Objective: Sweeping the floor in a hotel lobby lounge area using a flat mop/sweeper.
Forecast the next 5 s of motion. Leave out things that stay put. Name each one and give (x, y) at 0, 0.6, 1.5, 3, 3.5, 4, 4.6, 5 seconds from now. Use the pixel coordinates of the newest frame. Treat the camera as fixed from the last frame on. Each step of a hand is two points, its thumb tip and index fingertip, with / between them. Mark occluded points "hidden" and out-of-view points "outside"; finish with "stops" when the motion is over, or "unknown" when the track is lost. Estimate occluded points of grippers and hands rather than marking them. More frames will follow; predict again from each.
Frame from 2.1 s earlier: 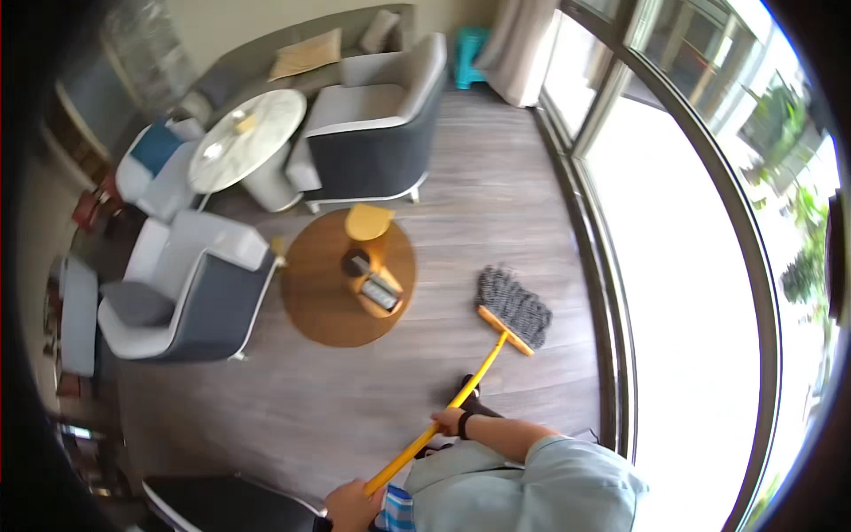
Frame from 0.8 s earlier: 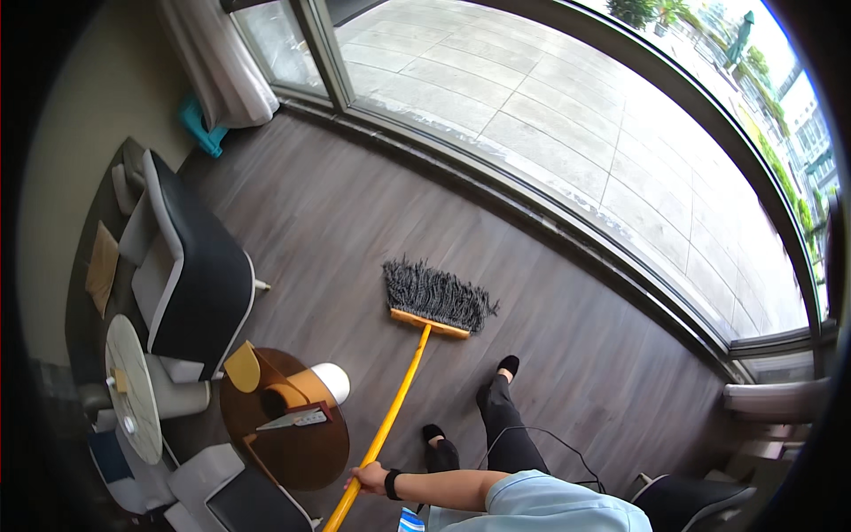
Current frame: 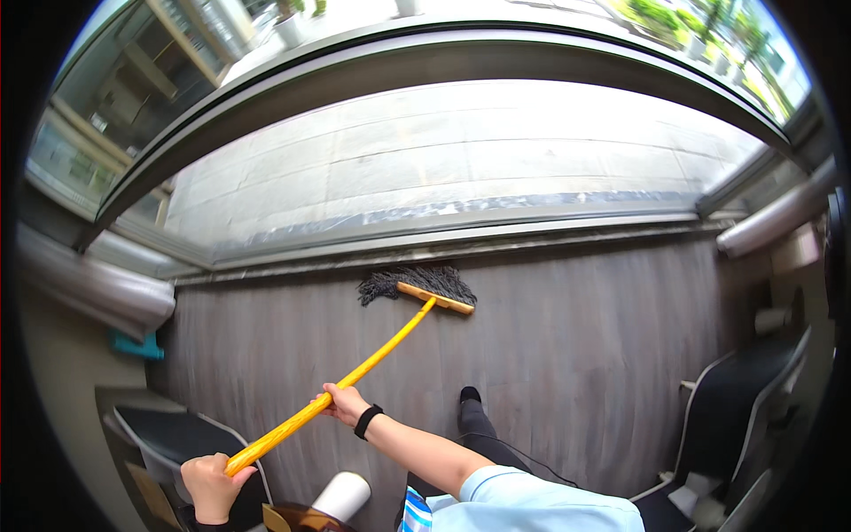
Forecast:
yellow-handled mop with gray strings: (366, 367) (562, 327) (575, 298) (768, 248) (781, 244) (790, 251) (812, 252) (807, 254)
left hand: (253, 477)/(225, 475) (442, 391)/(431, 379) (469, 315)/(461, 310) (755, 248)/(751, 247) (770, 244)/(768, 244) (806, 230)/(803, 231) (825, 228)/(823, 227) (815, 245)/(813, 242)
right hand: (323, 387)/(321, 392) (521, 337)/(518, 338) (478, 306)/(473, 308) (735, 344)/(733, 343) (767, 288)/(764, 288) (770, 245)/(768, 245) (795, 241)/(796, 246) (793, 251)/(793, 251)

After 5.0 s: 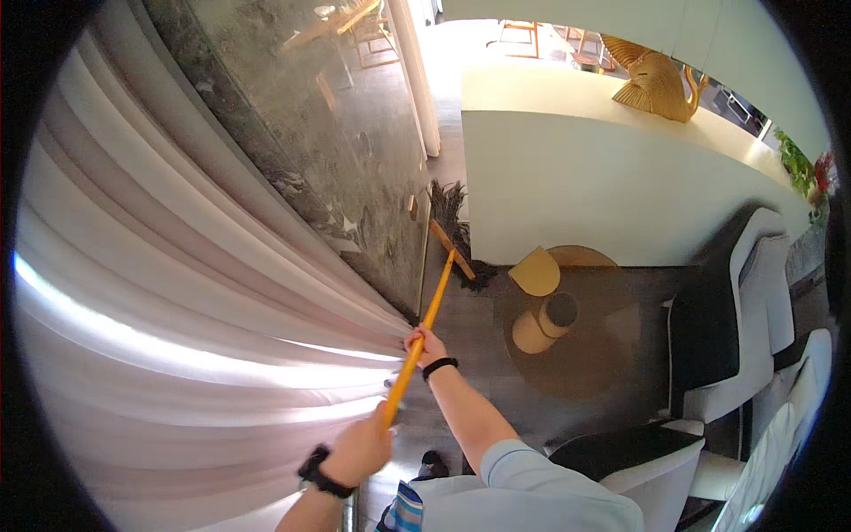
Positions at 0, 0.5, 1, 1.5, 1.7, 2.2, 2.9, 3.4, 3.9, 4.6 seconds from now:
yellow-handled mop with gray strings: (431, 314) (412, 421) (445, 371) (406, 438) (430, 458) (530, 426) (597, 413) (512, 458) (397, 503) outside
left hand: (385, 439)/(378, 409) outside/(340, 521) (401, 491)/(394, 469) outside/(297, 517) (287, 514)/(297, 499) (386, 500)/(392, 483) (497, 484)/(511, 462) (369, 522)/(373, 507) outside outside
right hand: (417, 324)/(416, 331) (389, 444)/(389, 450) (433, 393)/(433, 399) (365, 450)/(362, 455) (367, 464)/(367, 466) (477, 437)/(475, 439) (567, 422)/(567, 424) (453, 468)/(450, 469) outside outside

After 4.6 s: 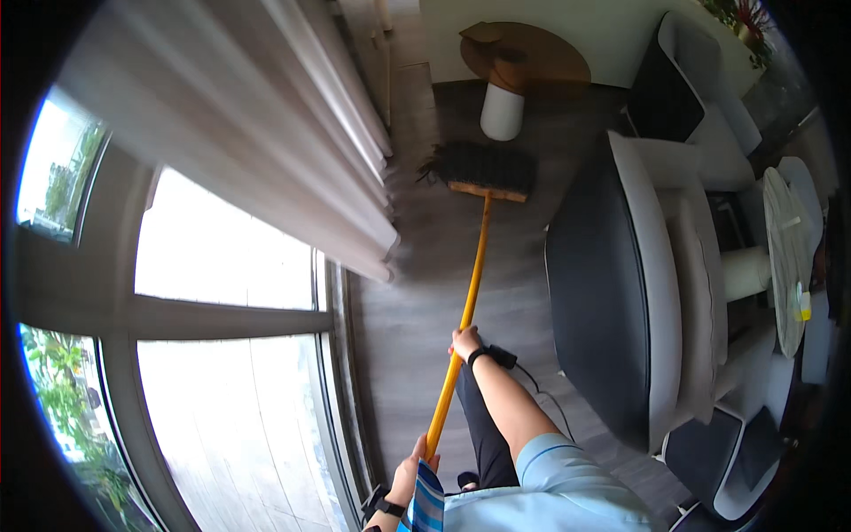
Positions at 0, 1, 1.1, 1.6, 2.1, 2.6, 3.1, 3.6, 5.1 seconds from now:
yellow-handled mop with gray strings: (475, 286) (445, 480) (449, 469) (454, 431) outside outside (573, 500) (599, 414) (603, 454)
left hand: (438, 456)/(426, 435) outside outside (458, 488)/(455, 483) outside outside outside (566, 478)/(562, 477) outside/(513, 530)
right hand: (457, 327)/(463, 329) outside (478, 519)/(475, 512) (616, 503)/(614, 500) outside outside outside outside/(583, 528) (575, 531)/(569, 527)

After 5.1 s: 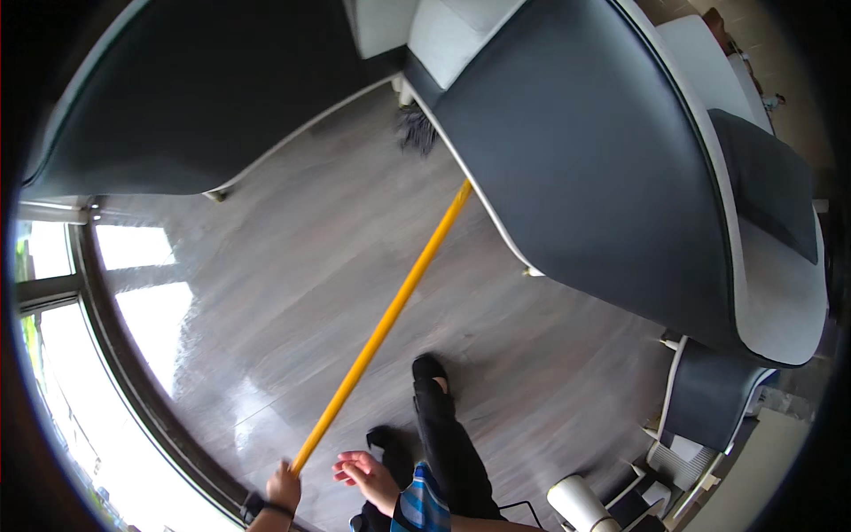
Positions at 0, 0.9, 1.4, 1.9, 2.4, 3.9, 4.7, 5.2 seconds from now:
yellow-handled mop with gray strings: (402, 295) (390, 371) (318, 531) outside (631, 438) outside (122, 439) outside
left hand: (297, 476)/(290, 468) (302, 515)/(288, 508) unknown
right hand: (344, 465)/(342, 456) (334, 493)/(342, 484) outside outside (592, 457)/(572, 451) outside (169, 412)/(178, 408) outside/(530, 523)

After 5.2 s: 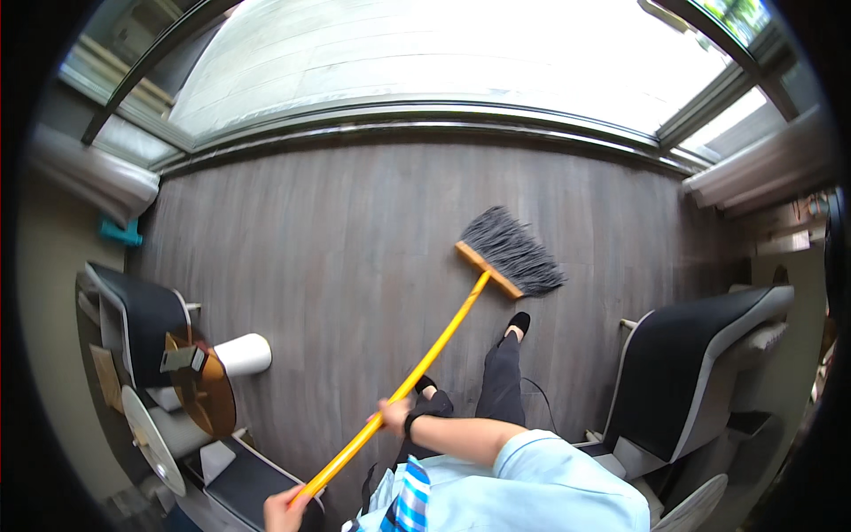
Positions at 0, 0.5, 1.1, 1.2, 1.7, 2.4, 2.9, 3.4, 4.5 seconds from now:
yellow-handled mop with gray strings: (428, 359) (332, 419) (427, 264) (443, 248) (358, 283) (330, 467) (314, 468) (289, 309) outside
left hand: (308, 499)/(307, 491) outside (345, 372)/(322, 350) (379, 335)/(365, 320) (294, 364)/(302, 375) outside outside (245, 410)/(253, 412) outside
right hand: (382, 402)/(385, 405) (307, 461)/(312, 469) (430, 273)/(430, 278) (456, 240)/(457, 245) (385, 264)/(388, 266) (358, 506)/(368, 511) (345, 513)/(354, 517) (327, 300)/(329, 308) outside

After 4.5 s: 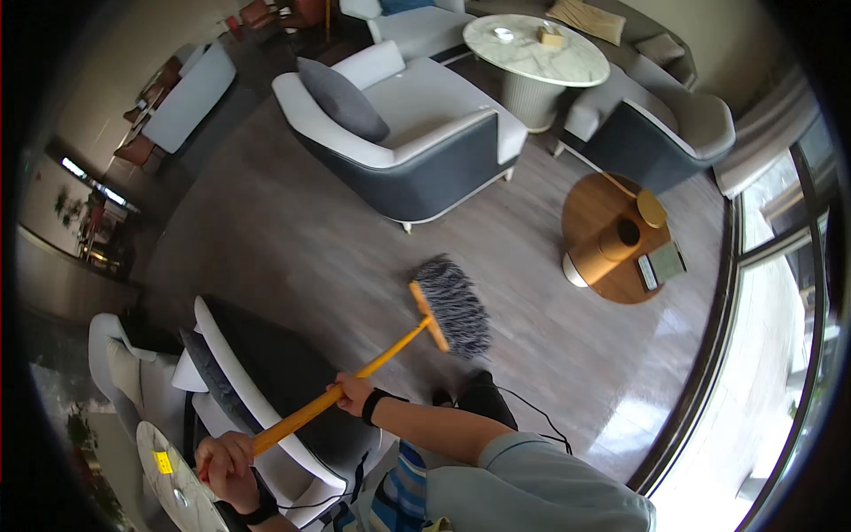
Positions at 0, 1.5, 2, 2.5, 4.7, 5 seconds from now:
yellow-handled mop with gray strings: (356, 378) (440, 147) (432, 117) (436, 115) (584, 131) (601, 131)
left hand: (219, 453)/(232, 466) (378, 64)/(370, 76) (389, 33)/(383, 46) (368, 40)/(364, 50) (533, 78)/(531, 81) (560, 79)/(559, 82)
right hand: (339, 376)/(338, 379) (431, 178)/(426, 185) (426, 162)/(423, 170) (423, 157)/(422, 163) (570, 154)/(567, 153) (592, 157)/(588, 156)

